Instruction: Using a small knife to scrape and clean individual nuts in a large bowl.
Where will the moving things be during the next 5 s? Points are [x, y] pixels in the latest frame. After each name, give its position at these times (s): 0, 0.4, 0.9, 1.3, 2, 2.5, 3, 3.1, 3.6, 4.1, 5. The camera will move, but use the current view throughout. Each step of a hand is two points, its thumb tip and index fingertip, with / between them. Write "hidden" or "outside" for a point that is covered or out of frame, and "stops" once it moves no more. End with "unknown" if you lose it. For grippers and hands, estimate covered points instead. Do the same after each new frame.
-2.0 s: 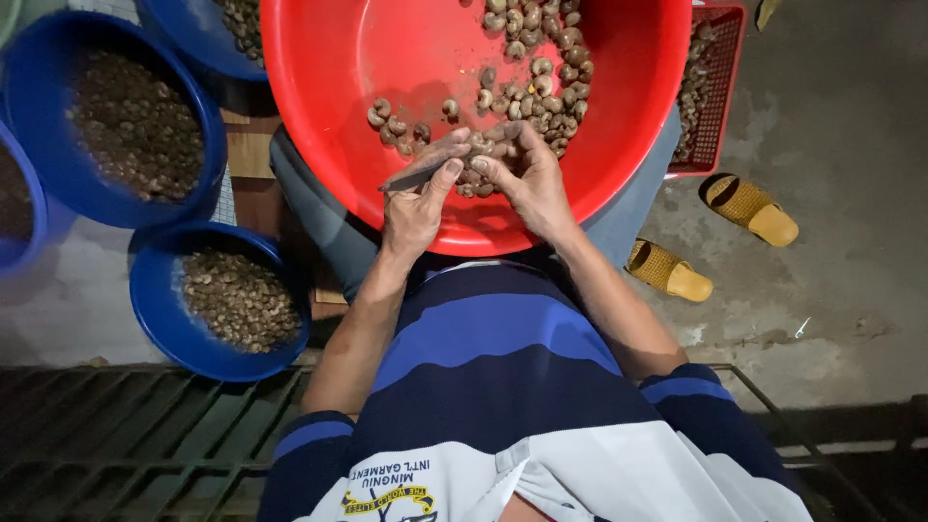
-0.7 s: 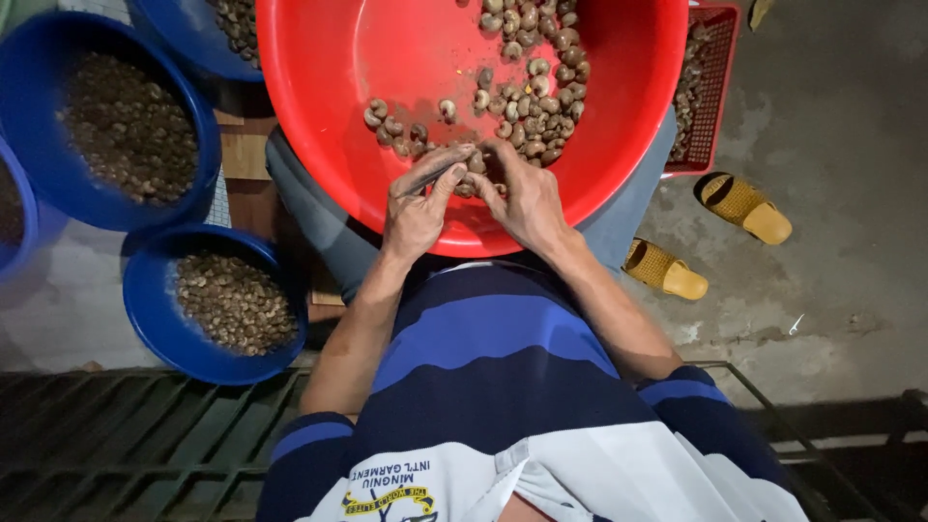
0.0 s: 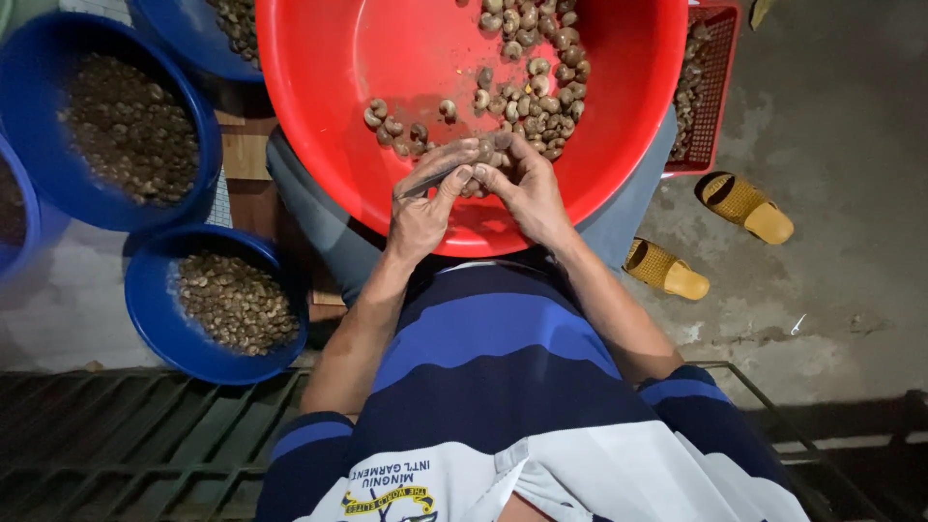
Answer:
small grey knife: [434, 174] [426, 179] [424, 177] [414, 166] [395, 163] [380, 165] [363, 172] [365, 170] [417, 174] stops
handful of brown cashew nuts: [490, 154] [494, 157] [494, 160] [735, 114] hidden hidden hidden hidden hidden hidden hidden
small bunch of mottled cashew nuts: hidden hidden hidden hidden hidden hidden hidden hidden [469, 141] [472, 157] [476, 162]
left hand: [472, 168]/[478, 152] [466, 169]/[473, 154] [464, 169]/[473, 155] [446, 155]/[457, 141] [429, 152]/[432, 136] [404, 152]/[410, 134] [389, 154]/[397, 137] [389, 153]/[396, 137] [450, 162]/[455, 144] [455, 168]/[462, 155] [451, 170]/[461, 158]
right hand: [478, 168]/[481, 147] [484, 167]/[484, 136] [482, 174]/[487, 146] [712, 114]/[738, 96] [601, 100]/[601, 97] [456, 170]/[451, 151] [435, 162]/[434, 149] [435, 159]/[435, 141] [478, 143]/[468, 124] [476, 165]/[477, 140] [473, 173]/[475, 145]

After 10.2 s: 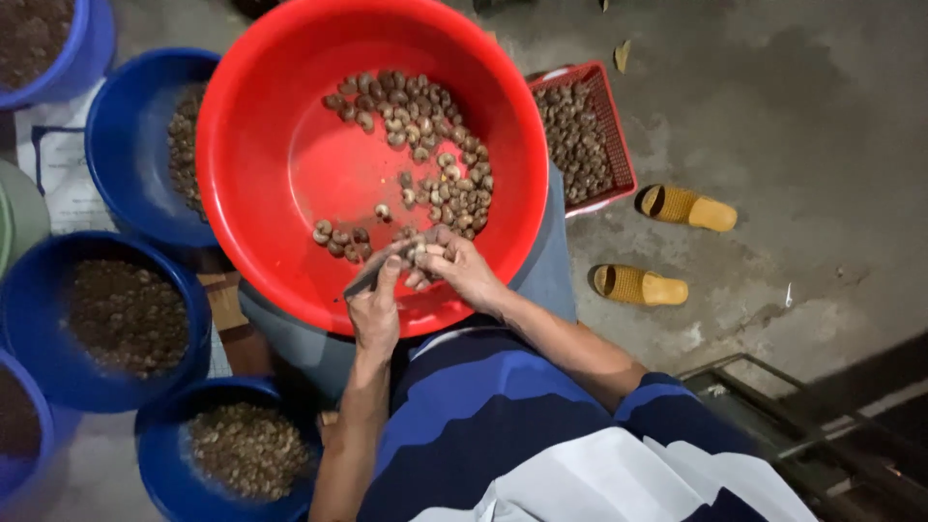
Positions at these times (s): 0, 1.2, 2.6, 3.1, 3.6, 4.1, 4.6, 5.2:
small grey knife: [373, 274] [306, 292] [371, 275] stops
left hand: [401, 258]/[406, 247] [319, 272]/[323, 255] [398, 254]/[401, 239] [396, 255]/[398, 242] [402, 257]/[404, 246] [396, 257]/[401, 244] [398, 253]/[404, 242] [400, 251]/[406, 238]
right hand: [416, 257]/[415, 247] [455, 241]/[444, 220] [422, 242]/[413, 223] [414, 250]/[407, 220] [414, 254]/[403, 223] [416, 258]/[405, 232] [416, 257]/[415, 231] [416, 250]/[414, 228]

